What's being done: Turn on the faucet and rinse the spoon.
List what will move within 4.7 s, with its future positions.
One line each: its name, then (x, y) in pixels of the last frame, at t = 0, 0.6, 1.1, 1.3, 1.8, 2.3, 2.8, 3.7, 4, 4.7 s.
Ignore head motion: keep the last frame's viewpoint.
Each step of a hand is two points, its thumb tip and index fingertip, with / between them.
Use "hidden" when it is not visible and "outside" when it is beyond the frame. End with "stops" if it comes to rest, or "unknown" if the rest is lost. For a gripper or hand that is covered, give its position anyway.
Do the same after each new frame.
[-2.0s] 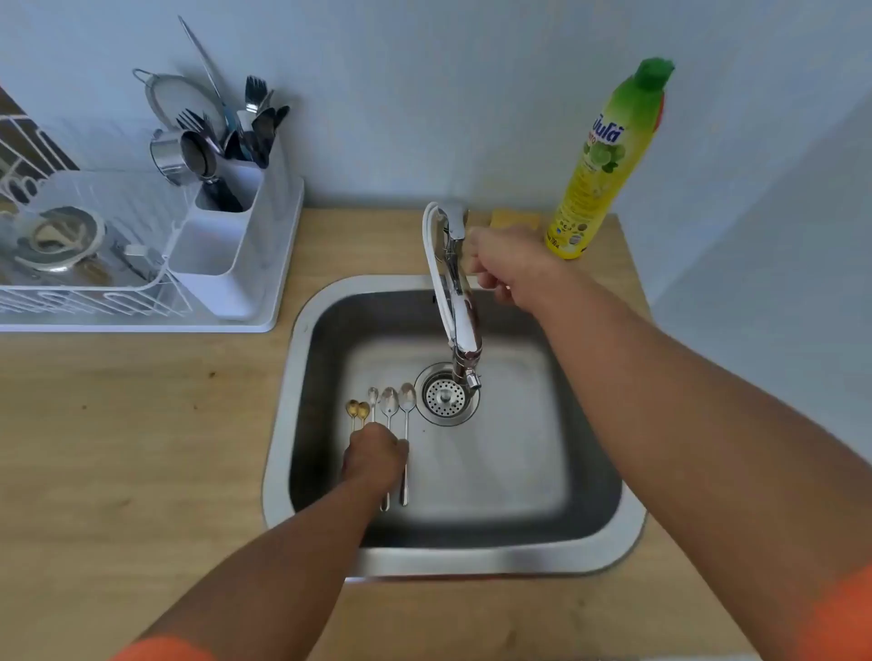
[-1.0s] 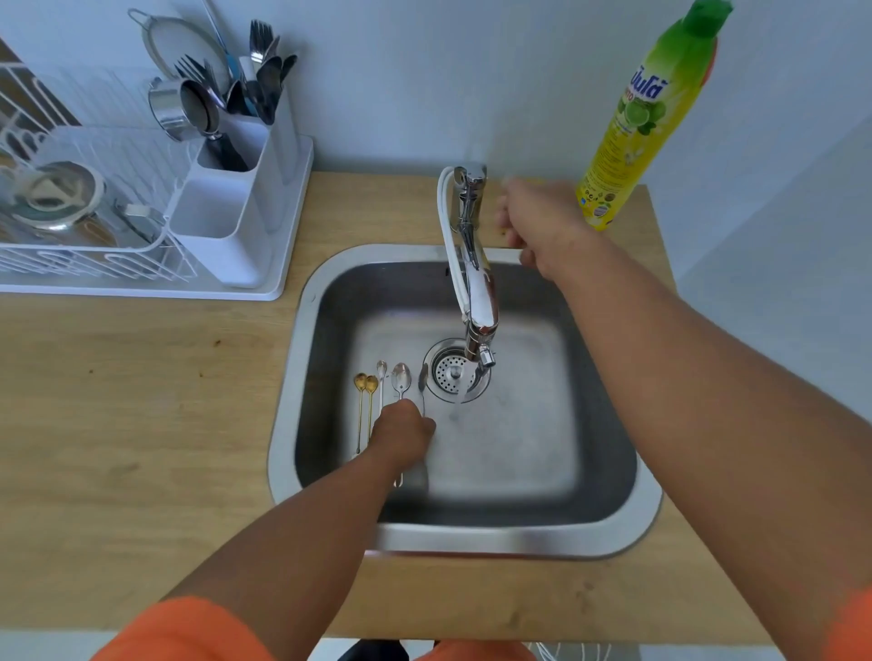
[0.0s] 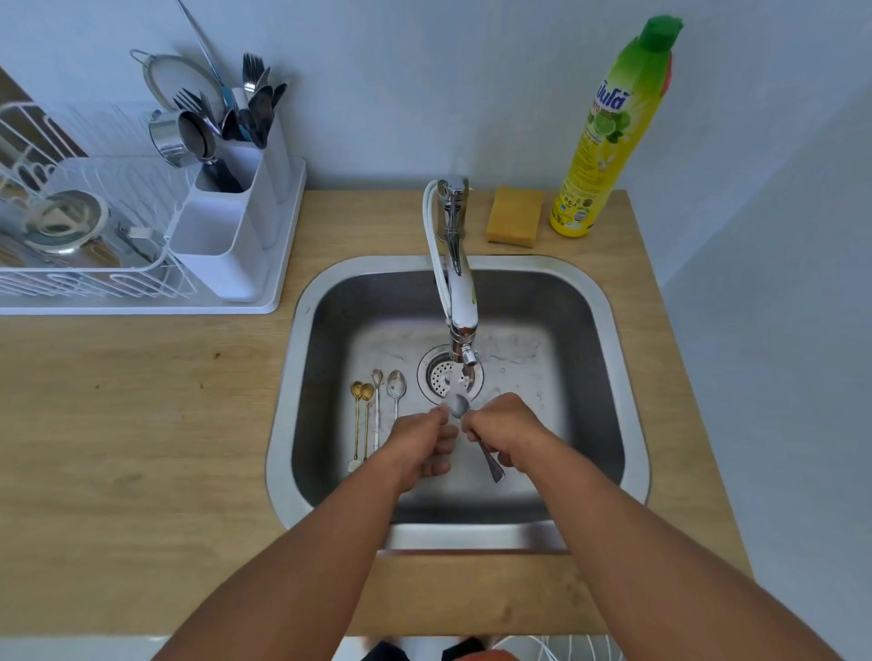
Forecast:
long silver spoon: (478, 438) (478, 446) (484, 456) (485, 451) (487, 431) (498, 427) (490, 434) (496, 435) (501, 429) (491, 429)
left hand: (449, 408)/(458, 424) (460, 403)/(452, 399) (436, 387)/(449, 397) (444, 407)/(454, 403) (444, 378)/(448, 398) (446, 384)/(456, 402) (454, 407)/(466, 420) (469, 387)/(464, 406) (441, 387)/(462, 399) (440, 374)/(457, 390)
right hand: (468, 424)/(473, 434) (464, 413)/(459, 427) (462, 413)/(456, 429) (465, 406)/(458, 422) (470, 416)/(463, 432) (477, 409)/(478, 424) (480, 423)/(473, 437) (473, 411)/(478, 427) stops

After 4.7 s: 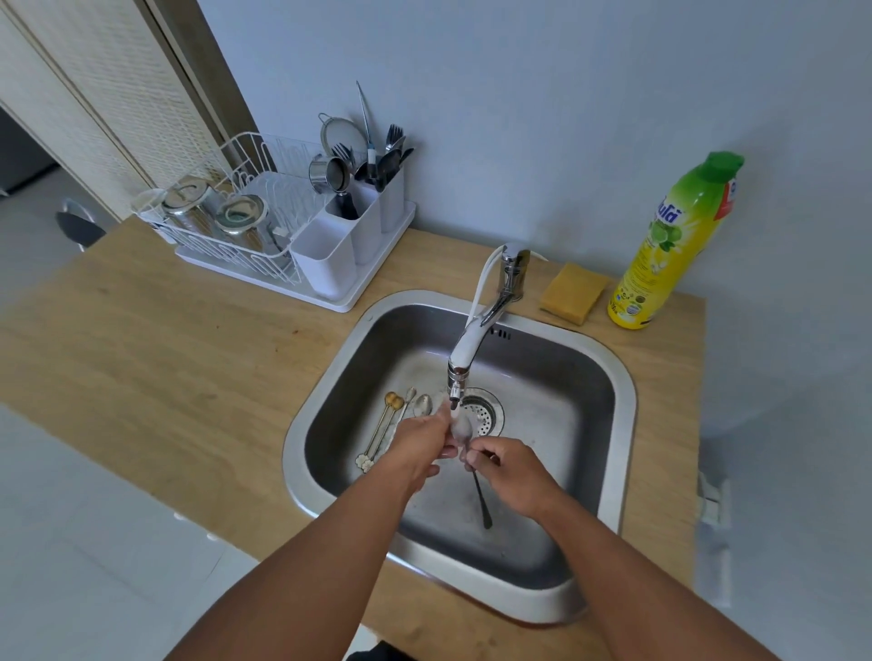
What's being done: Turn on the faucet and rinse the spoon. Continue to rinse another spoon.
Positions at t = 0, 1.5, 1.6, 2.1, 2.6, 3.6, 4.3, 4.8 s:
long silver spoon: (474, 472) (457, 460) (457, 455) (445, 458) (459, 463) (491, 477) stops
long silver spoon: (409, 440) (409, 440) (409, 440) (409, 440) (409, 440) (408, 443) (437, 467) (460, 489)
left hand: (448, 406)/(459, 426) (456, 445)/(458, 452) (462, 460)/(463, 466) (453, 445)/(458, 457) (452, 471)/(451, 488) (408, 444)/(402, 453) (433, 466)/(428, 475) (445, 463)/(440, 482)
right hand: (467, 453)/(465, 468) (469, 436)/(459, 447) (466, 433)/(454, 444) (454, 430)/(448, 439) (471, 436)/(464, 446) (502, 454)/(505, 467) (459, 450)/(455, 462) (455, 480)/(459, 486)

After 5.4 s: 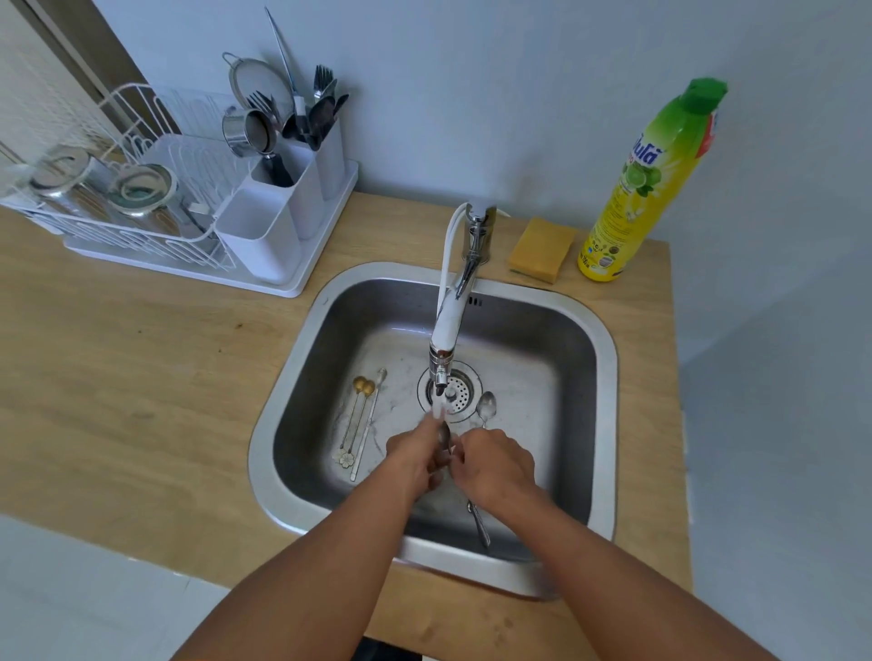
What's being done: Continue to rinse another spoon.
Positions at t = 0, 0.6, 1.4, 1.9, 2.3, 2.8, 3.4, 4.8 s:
long silver spoon: (463, 487) (463, 466) (441, 457) (447, 451) (445, 447) (444, 453) stops
left hand: (445, 412)/(451, 439) (443, 417)/(438, 418) (441, 410)/(436, 409) (439, 400)/(447, 412) (437, 394)/(448, 403) (454, 387)/(447, 414) (445, 392)/(446, 412) (422, 380)/(431, 397)
right hand: (458, 452)/(462, 461) (453, 446)/(455, 457) (437, 436)/(434, 439) (446, 433)/(443, 434) (449, 431)/(444, 434) (440, 437)/(438, 439) (444, 440)/(437, 440) (444, 432)/(434, 444)

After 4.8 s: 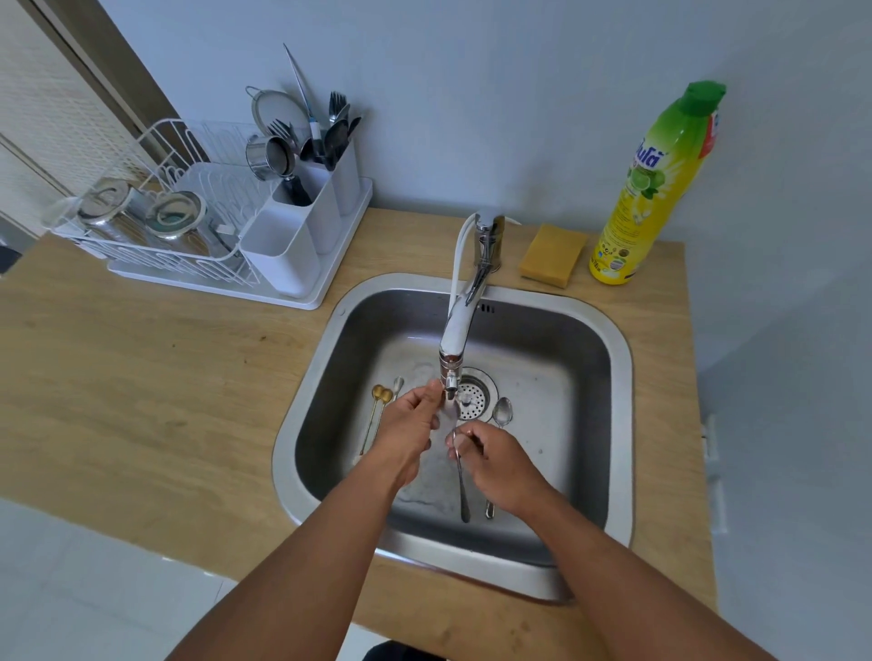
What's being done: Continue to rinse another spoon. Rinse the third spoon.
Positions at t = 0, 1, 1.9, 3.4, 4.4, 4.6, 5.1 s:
long silver spoon: (459, 462) (460, 430) (439, 442) (514, 465) stops
slender small-bowled silver spoon: (384, 431) (384, 431) (384, 431) (384, 430) (390, 430) (399, 430) (454, 458)
left hand: (436, 385)/(445, 402) (455, 441)/(461, 451) (452, 419)/(451, 430) (393, 428)/(388, 432) (381, 444)/(379, 438) (386, 443)/(384, 440) (453, 456)/(447, 470)
right hand: (459, 436)/(449, 449) (465, 404)/(460, 409) (452, 408)/(446, 413) (520, 442)/(515, 454) (514, 429)/(520, 442) (500, 426)/(501, 437) (456, 433)/(455, 437)

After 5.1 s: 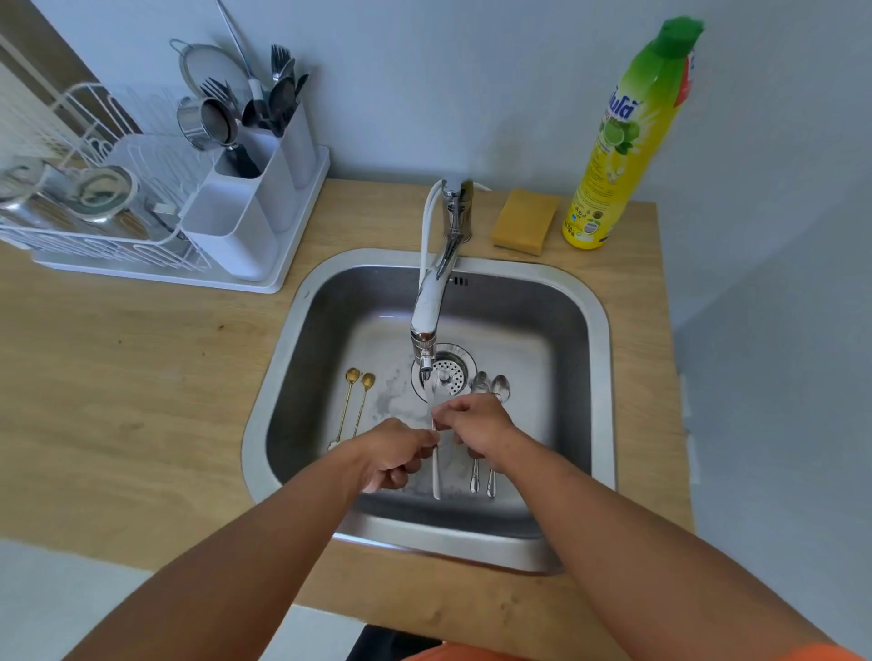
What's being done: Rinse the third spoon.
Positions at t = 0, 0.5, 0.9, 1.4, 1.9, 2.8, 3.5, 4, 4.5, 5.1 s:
slender small-bowled silver spoon: (435, 439) (456, 445) (457, 441) (458, 442) (460, 436) (464, 439) (450, 453) (441, 445) (430, 435) (412, 438)
left hand: (434, 436)/(428, 451) (431, 402)/(426, 393) (439, 390)/(438, 386) (436, 390)/(433, 389) (417, 386)/(443, 387) (430, 378)/(442, 398) (418, 375)/(430, 392) (429, 383)/(441, 379) (420, 378)/(434, 376) (433, 388)/(435, 395)
right hand: (435, 412)/(435, 416) (446, 420)/(446, 428) (446, 424)/(447, 434) (445, 420)/(447, 431) (449, 413)/(452, 426) (445, 420)/(452, 434) (440, 421)/(439, 437) (434, 401)/(431, 422) (427, 412)/(424, 422) (441, 390)/(433, 394)

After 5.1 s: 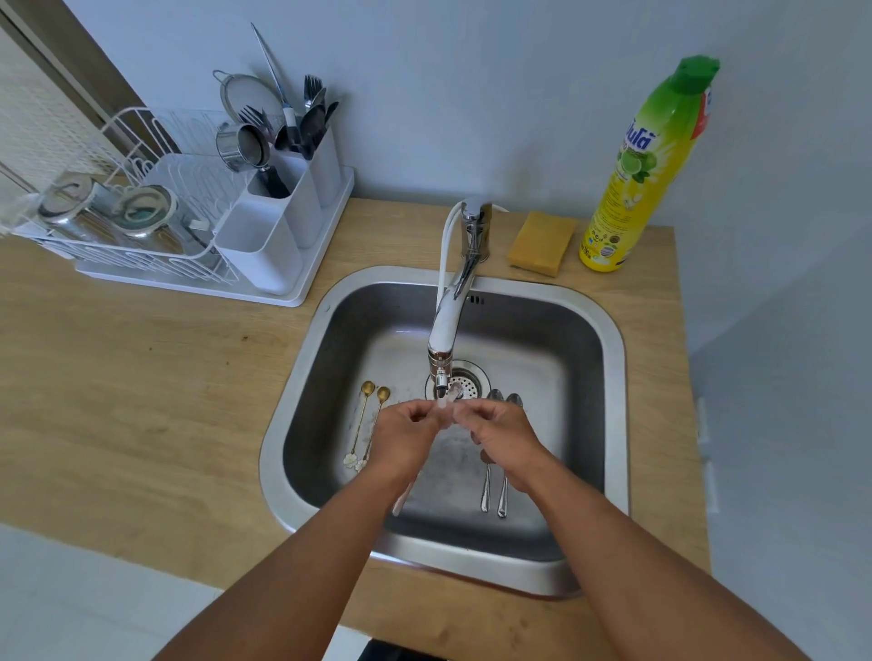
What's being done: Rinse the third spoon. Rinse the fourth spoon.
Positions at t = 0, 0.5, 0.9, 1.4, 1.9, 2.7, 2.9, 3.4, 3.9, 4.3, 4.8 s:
slender small-bowled silver spoon: (425, 454) (433, 447) (440, 423) (511, 449) (518, 459) (525, 459) stops
gold spoon with flower end: (373, 429) (373, 429) (373, 429) (373, 429) (373, 428) (390, 444) (414, 450) (450, 457) (457, 464) stops
left hand: (447, 404)/(449, 411) (438, 427)/(446, 436) (440, 427)/(449, 441) (392, 427)/(394, 432) (372, 424)/(369, 429) (393, 438)/(382, 449) (414, 445)/(405, 459) (435, 438)/(432, 449) (437, 418)/(446, 435) (436, 418)/(453, 422) (444, 402)/(452, 427)
right hand: (455, 407)/(447, 410) (455, 392)/(452, 404) (451, 393)/(445, 398) (522, 418)/(520, 432) (529, 439)/(529, 440) (513, 409)/(516, 417) (460, 424)/(464, 446) (445, 437)/(450, 449) (447, 436)/(453, 457) (456, 438)/(462, 456) (449, 432)/(452, 442)

